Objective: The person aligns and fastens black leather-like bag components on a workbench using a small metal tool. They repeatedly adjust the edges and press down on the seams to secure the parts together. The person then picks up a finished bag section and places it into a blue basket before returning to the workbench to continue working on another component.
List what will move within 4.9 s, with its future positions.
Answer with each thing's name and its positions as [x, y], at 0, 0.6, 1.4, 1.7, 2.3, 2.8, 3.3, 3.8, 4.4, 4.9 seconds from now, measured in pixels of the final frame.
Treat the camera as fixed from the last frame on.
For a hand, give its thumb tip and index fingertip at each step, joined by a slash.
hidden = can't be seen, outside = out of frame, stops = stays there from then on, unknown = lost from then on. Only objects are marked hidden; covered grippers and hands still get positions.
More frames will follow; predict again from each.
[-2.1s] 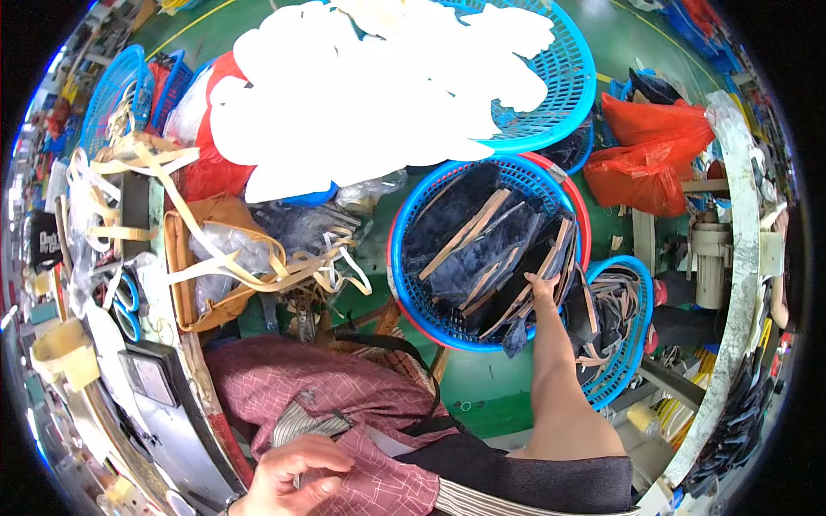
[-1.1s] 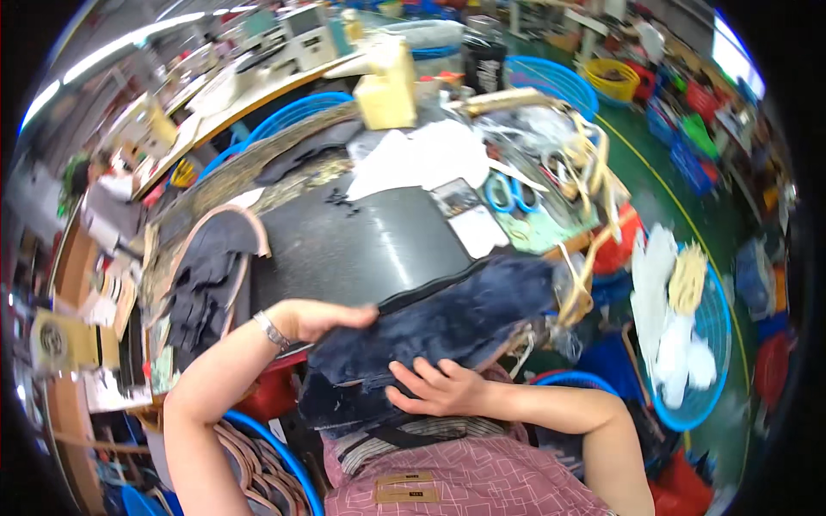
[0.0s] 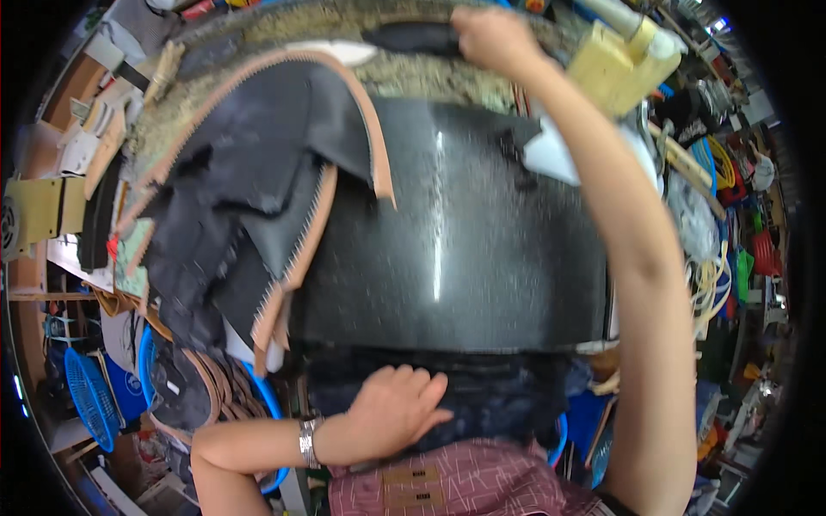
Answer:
stack of black fur-lined leather panels: [452, 400] [451, 416] [451, 420] [450, 424] [452, 429] [471, 431] [462, 427] [476, 433] [473, 423] [486, 433]
thin blue-tipped pen: hidden [506, 442] [474, 399] [484, 404] [478, 394] [519, 399] [491, 394] [555, 379] [529, 379] [696, 375]
left hand: [444, 419]/[440, 383] [449, 412]/[440, 404] [446, 422]/[443, 408] [449, 427]/[444, 414] [449, 435]/[447, 422] [462, 465]/[490, 432] [450, 469]/[477, 425] [461, 474]/[487, 438] [472, 441]/[491, 391] [467, 465]/[499, 457]
right hand: [462, 32]/[465, 28] [484, 442]/[493, 434] [472, 401]/[476, 397] [490, 402]/[488, 399] [480, 396]/[479, 393] [508, 400]/[503, 391] [476, 393]/[479, 391] [546, 371]/[538, 376] [528, 375]/[526, 375] [690, 347]/[678, 327]

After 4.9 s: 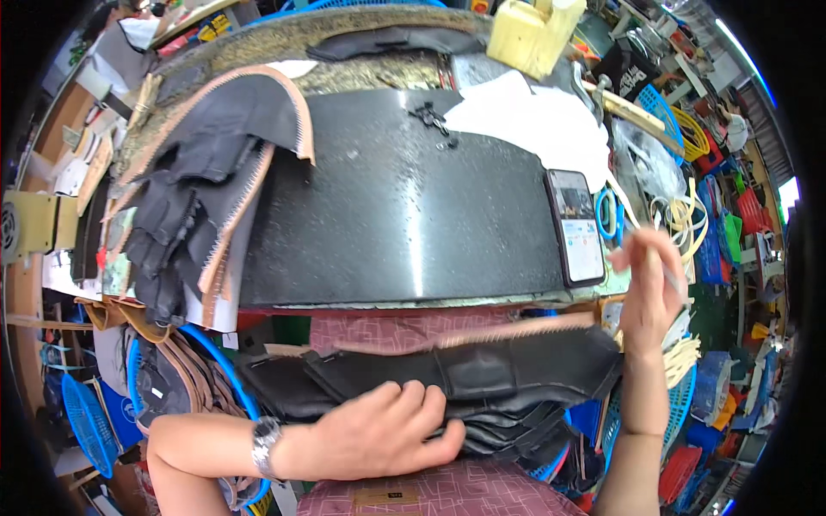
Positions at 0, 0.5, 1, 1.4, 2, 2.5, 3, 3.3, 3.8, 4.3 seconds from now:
stack of black fur-lined leather panels: [439, 393] [402, 362] stops
thin blue-tipped pen: [667, 273] hidden hidden hidden hidden hidden hidden hidden [360, 61] [360, 61]
black shoe upper with tan trim: [226, 135] [226, 135] [241, 131] [356, 213] [368, 252] [360, 255] [363, 254] [358, 248] [352, 247] [352, 245]
small black zipper slider: hidden hidden hidden hidden [442, 148] [442, 148] [451, 163] [443, 262] [430, 279] [424, 281]
left hand: [425, 433]/[457, 418] [242, 287]/[244, 240] [206, 127]/[203, 99] [477, 245]/[430, 217] [383, 239]/[376, 254] [428, 317]/[444, 270] [417, 296]/[414, 286] [413, 293]/[413, 282] [418, 287]/[414, 282] [417, 286]/[415, 283]
right hand: [651, 250]/[629, 234] [356, 63]/[380, 60] [343, 79]/[349, 84] [464, 197]/[453, 213] [459, 251]/[456, 232] [426, 286]/[427, 280] [449, 157]/[464, 157] [452, 277]/[447, 265] [445, 298]/[430, 228] [443, 304]/[431, 235]

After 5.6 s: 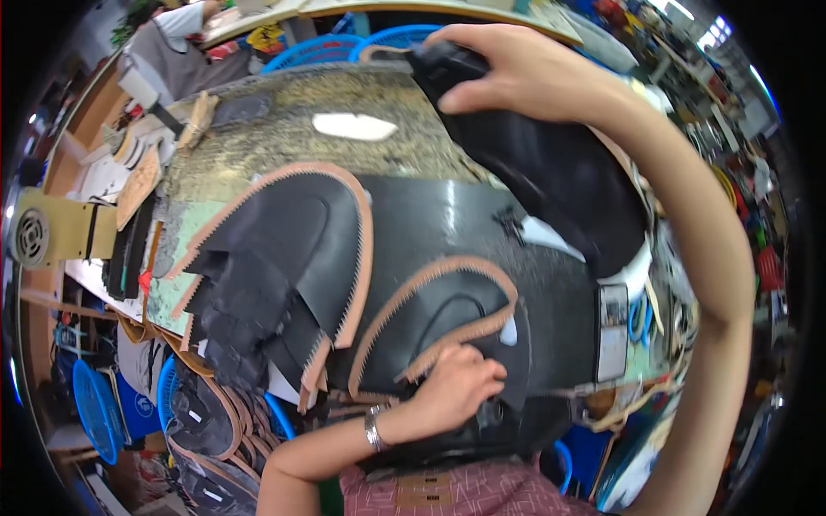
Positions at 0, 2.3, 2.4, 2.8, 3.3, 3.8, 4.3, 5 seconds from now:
long black leather panel: [549, 161] [519, 385] [518, 385] [519, 384] [523, 395] [518, 409] [529, 146] [463, 108]
black shoe upper with tan trim: [439, 338] [428, 329] [427, 329] [430, 326] [428, 326] [447, 327] [328, 89] [330, 103]
small black zipper slider: hidden [492, 382] [492, 383] [489, 388] [478, 416] hidden hidden hidden
left hand: [497, 389]/[499, 379] [493, 372]/[486, 369] [493, 370]/[485, 368] [495, 364]/[485, 365] [494, 367]/[485, 363] [429, 298]/[414, 259] [231, 110]/[207, 66] [368, 271]/[350, 266]
right hand: [450, 101]/[437, 44] [494, 399]/[493, 392] [494, 402]/[492, 395] [494, 397]/[495, 391] [486, 426]/[486, 418] [530, 414]/[565, 379] [491, 88]/[504, 83] [449, 286]/[430, 287]

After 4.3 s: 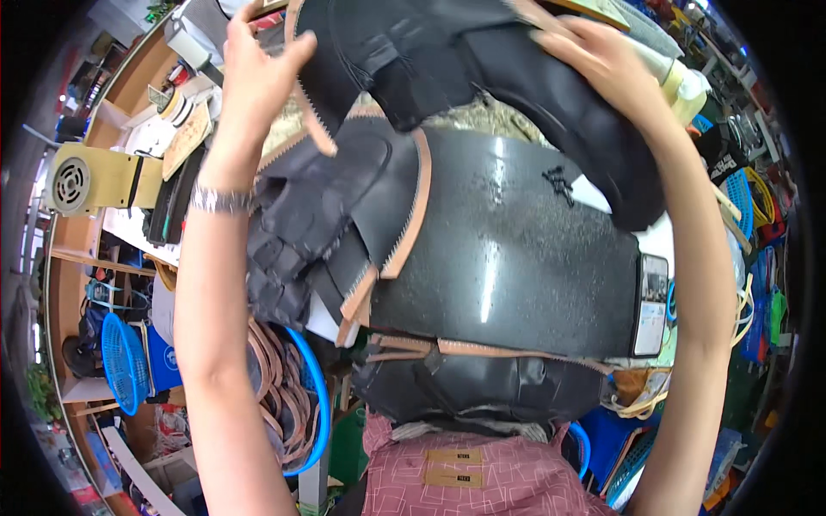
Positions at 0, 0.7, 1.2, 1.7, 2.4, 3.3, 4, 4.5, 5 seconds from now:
long black leather panel: [581, 116] [520, 79] stops
black shoe upper with tan trim: [394, 52] [396, 68] stops
black shoe upper with tan trim: [333, 193] [333, 193] [475, 261] [476, 281] [470, 281] [469, 279] [466, 257] [463, 259] [467, 266]
long black leather panel: hidden hidden hidden hidden hidden hidden [530, 377] [539, 360] [550, 338]
small black zipper slider: hidden hidden hidden [583, 203] [569, 200] [537, 303] [529, 303] [524, 302] hidden
left hand: [315, 49]/[290, 14] [428, 210]/[412, 202] [537, 265]/[531, 279] [535, 312]/[555, 293] [523, 323]/[521, 315] [527, 319]/[526, 312] [532, 294]/[530, 288] [525, 300]/[524, 297] [524, 339]/[528, 333]
right hand: [545, 50]/[556, 50] [504, 230]/[485, 233] [551, 275]/[539, 277] [534, 318]/[538, 304] [571, 204]/[582, 201] [530, 331]/[531, 275] [458, 409]/[456, 360] [531, 363]/[546, 357] [534, 303]/[546, 279]

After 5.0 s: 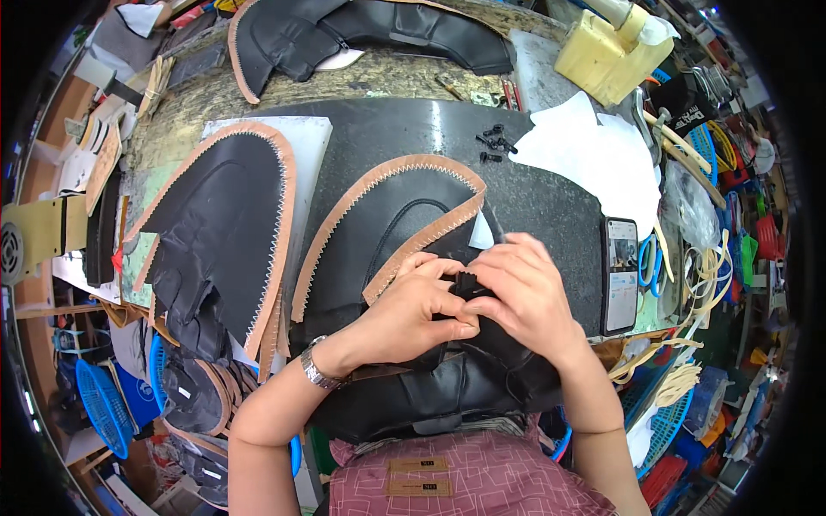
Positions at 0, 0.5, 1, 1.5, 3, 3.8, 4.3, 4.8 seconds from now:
long black leather panel: [497, 338] [506, 357] [507, 360] [503, 360] [502, 330] [494, 329] stops
left hand: [467, 337]/[472, 329] [458, 285]/[456, 286] [461, 291]/[458, 290] [461, 293]/[455, 291] [455, 290]/[449, 287] [457, 295]/[447, 292] [447, 299]/[434, 299] [451, 292]/[442, 293]
right hand: [472, 297]/[482, 268] [479, 337]/[488, 322] [473, 332]/[482, 317] [475, 325]/[487, 315] [469, 336]/[461, 320] [471, 320]/[469, 308] [471, 326]/[467, 313] [465, 335]/[460, 325]

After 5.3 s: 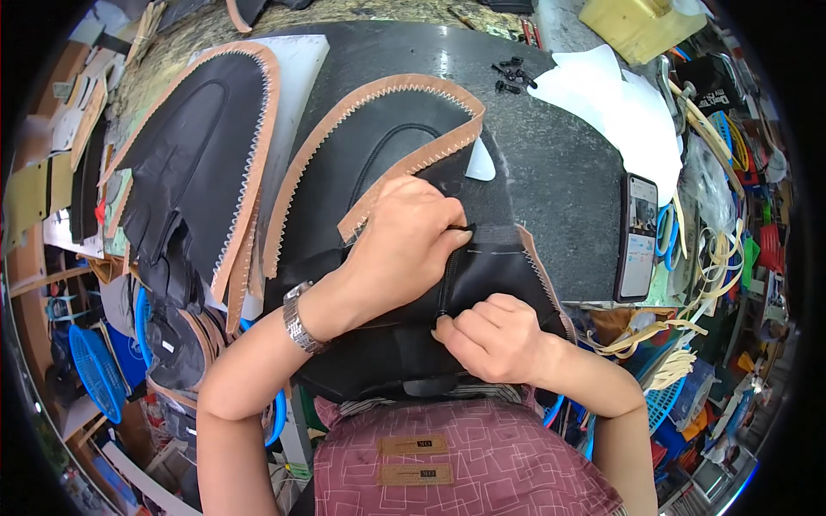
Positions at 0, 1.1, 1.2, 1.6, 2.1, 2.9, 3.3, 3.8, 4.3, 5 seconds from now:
black shoe upper with tan trim: [381, 187] [400, 184] [399, 185] [410, 76] stops
black shoe upper with tan trim: [194, 155] [194, 155] [194, 155] [219, 130] [380, 199] [376, 193] [381, 186] [380, 189] [375, 189] [369, 186]
long black leather panel: [503, 286] [528, 256] [526, 261] [518, 261] [585, 278] stops
small black zipper slider: [507, 88] [507, 88] [507, 88] [507, 88] [507, 88] [507, 88] [495, 84] [475, 265] [467, 249] hidden
left hand: [461, 237]/[452, 230] [219, 201]/[205, 193] [234, 213]/[218, 190] [277, 203]/[272, 197] [412, 204]/[423, 217] [455, 277]/[472, 236] [456, 267]/[449, 251] [449, 261]/[448, 250] [454, 257]/[453, 248] [478, 245]/[469, 240]
right hand: [455, 341]/[450, 330] [557, 218]/[568, 219] [554, 220]/[566, 218] [544, 289]/[564, 248] [485, 253]/[484, 231] [471, 264]/[468, 258] [494, 83]/[499, 70] [480, 260]/[501, 243] [456, 277]/[485, 256] [332, 348]/[320, 327]

